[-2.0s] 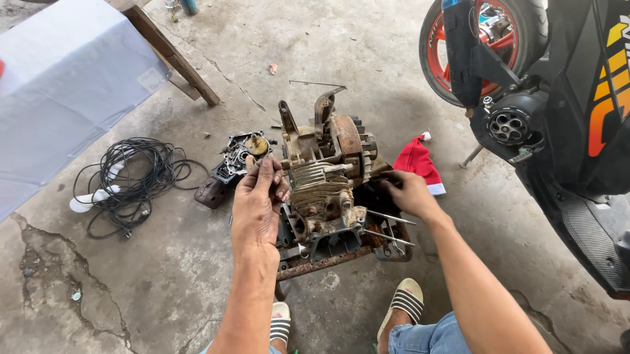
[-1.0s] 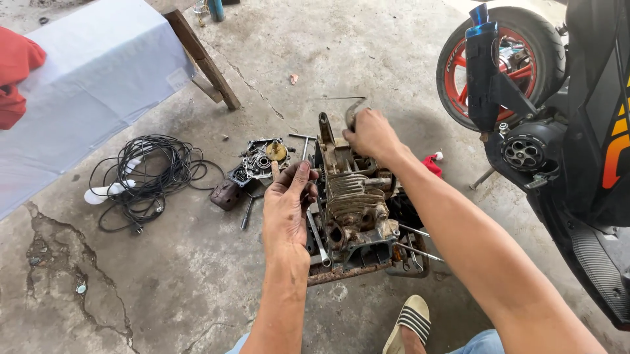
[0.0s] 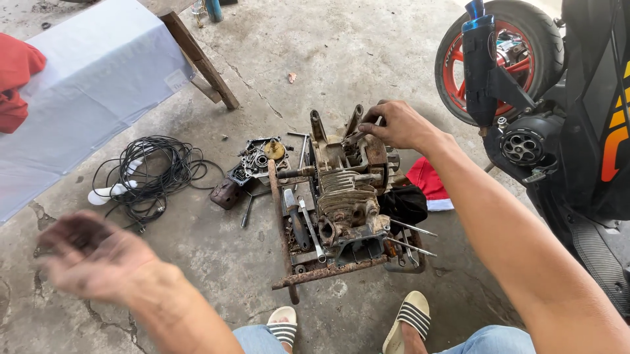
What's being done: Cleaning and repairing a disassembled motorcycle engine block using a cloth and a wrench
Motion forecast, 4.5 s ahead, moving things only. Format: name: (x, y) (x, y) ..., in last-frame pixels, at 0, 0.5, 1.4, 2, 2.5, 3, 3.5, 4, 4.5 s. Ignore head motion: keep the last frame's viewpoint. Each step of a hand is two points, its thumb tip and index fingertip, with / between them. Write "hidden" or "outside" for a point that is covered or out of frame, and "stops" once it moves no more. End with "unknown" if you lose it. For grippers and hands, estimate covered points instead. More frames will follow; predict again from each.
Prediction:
curved metal lever with thin wire rod: (368, 122) (366, 129) (375, 134) (384, 139) (384, 139) (384, 139) (355, 136) (355, 129) (351, 135)
left hand: (33, 269)/(37, 237) (65, 226)/(62, 208) (120, 287)/(137, 266) outside (224, 292)/(230, 272) (305, 173)/(303, 156) (300, 160)/(306, 150) (297, 163)/(314, 154) (302, 163)/(320, 155)
right hand: (362, 128)/(368, 127) (364, 139)/(366, 128) (246, 184)/(236, 175) outside (312, 268)/(297, 245) (392, 129)/(387, 126) (352, 152)/(351, 135) (347, 124)/(354, 127) (357, 145)/(343, 141)

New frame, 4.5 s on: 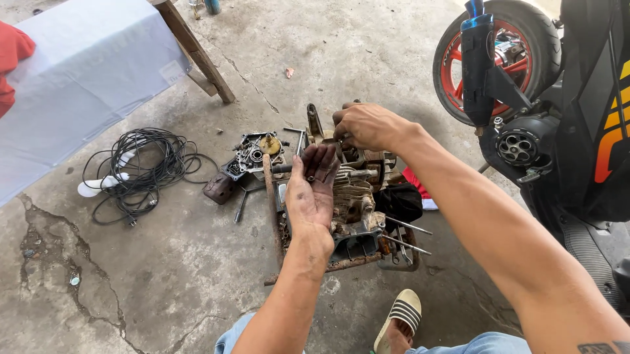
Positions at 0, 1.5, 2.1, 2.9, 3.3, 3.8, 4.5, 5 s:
curved metal lever with thin wire rod: (343, 130) (348, 133) (346, 133) (369, 131) (367, 126) (362, 123) (362, 130) (364, 109)
left hand: (294, 157)/(311, 148) (302, 159)/(317, 152) (301, 159)/(313, 153) (332, 117)/(327, 115) (342, 144)/(336, 128) (341, 142)/(342, 133) (336, 136)/(338, 132) (340, 134)/(342, 128)
right hand: (348, 140)/(335, 136) (355, 140)/(352, 134) (356, 128)/(362, 138) (380, 141)/(390, 126) (385, 132)/(383, 129) (373, 126)/(372, 116) (363, 133)/(363, 127) (387, 107)/(403, 98)

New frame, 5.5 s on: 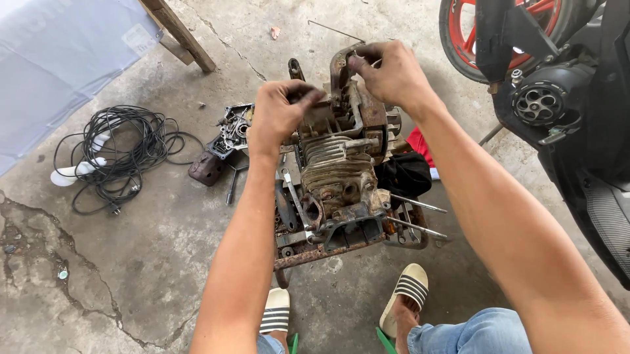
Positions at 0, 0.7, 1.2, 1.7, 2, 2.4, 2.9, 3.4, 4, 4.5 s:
curved metal lever with thin wire rod: (340, 62) (322, 66) (325, 64) (334, 70) (332, 68) (342, 72) (360, 90) (360, 89) (362, 88) (358, 69)
left hand: (321, 97)/(323, 91) (323, 86)/(322, 79) (331, 107)/(332, 95) (323, 101)/(328, 87) (336, 119)/(330, 99) (334, 117)/(334, 95) (338, 110)/(335, 96) (335, 110)/(334, 100) (332, 107)/(332, 95) (330, 101)/(331, 93)
right hand: (350, 64)/(355, 56) (310, 61)/(316, 73) (324, 52)/(333, 40) (346, 70)/(329, 67) (334, 67)/(325, 60) (351, 71)/(335, 57) (372, 98)/(376, 82) (372, 95)/(385, 82) (371, 95)/(387, 87) (362, 77)/(371, 54)

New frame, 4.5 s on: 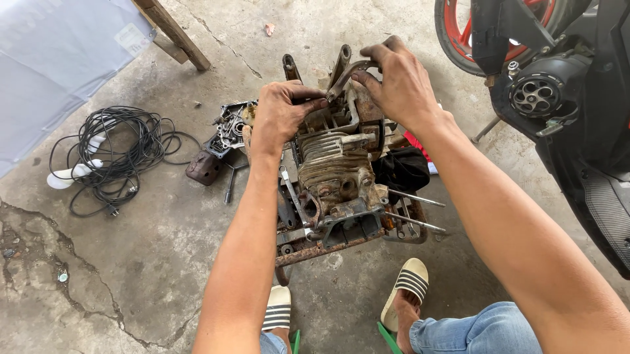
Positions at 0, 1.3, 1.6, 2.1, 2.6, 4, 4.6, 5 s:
curved metal lever with thin wire rod: (352, 68) (340, 76) (344, 71) (345, 67) (346, 68) stops
left hand: (325, 100)/(326, 92) (354, 113)/(323, 114) (351, 113)/(325, 111) (340, 113)/(331, 98) (335, 111)/(325, 105) (344, 104)/(323, 112) (330, 105)/(316, 88) (336, 91)/(320, 116)
right hand: (357, 75)/(365, 52) (322, 66)/(339, 66) (326, 67)/(339, 63) (326, 61)/(340, 53) (331, 59)/(351, 47) (338, 86)/(364, 62) (322, 73)/(358, 48) (330, 57)/(358, 46)

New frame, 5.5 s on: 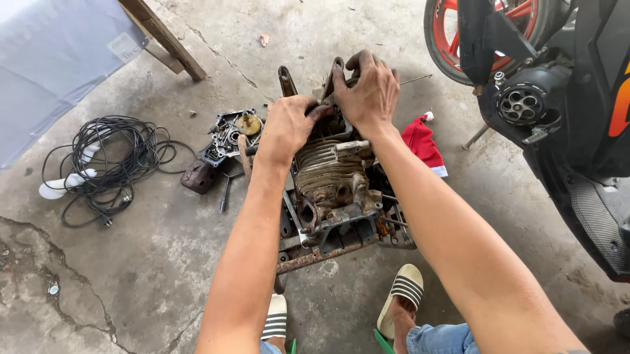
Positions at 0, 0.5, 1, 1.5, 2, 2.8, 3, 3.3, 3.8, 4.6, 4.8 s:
curved metal lever with thin wire rod: (345, 83) (345, 83) (344, 81) (342, 85) (345, 86) (350, 101) (351, 100) (350, 100) (348, 96) (333, 74) (333, 69)
left hand: (332, 111)/(321, 110) (326, 126)/(322, 114) (337, 119)/(316, 100) (328, 110)/(322, 101) (332, 113)/(318, 121) (327, 117)/(333, 103) (326, 120)/(329, 109) (327, 122)/(333, 101) (327, 115)/(333, 99) (327, 116)/(325, 113) (325, 117)/(325, 108)
right hand: (335, 69)/(351, 68) (333, 59)/(356, 55) (332, 66)/(347, 71) (327, 82)/(357, 84) (330, 104)/(344, 77) (352, 113)/(350, 98) (360, 112)/(361, 98) (358, 102)/(362, 100) (358, 100)/(363, 95) (330, 60)/(367, 54) (355, 57)/(356, 44)

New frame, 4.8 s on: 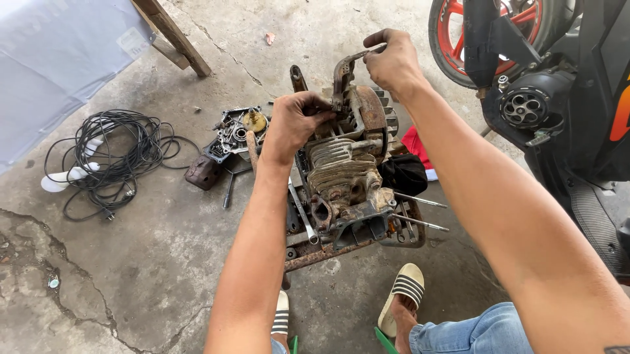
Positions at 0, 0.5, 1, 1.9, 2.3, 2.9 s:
curved metal lever with thin wire rod: (344, 68) (339, 69) (345, 70) (324, 72) (344, 83) (354, 77)
right hand: (366, 57)/(367, 45) (357, 61)/(358, 65) (363, 45)/(360, 58) (319, 43)/(330, 52) (316, 44)/(360, 38) (379, 68)/(385, 48)

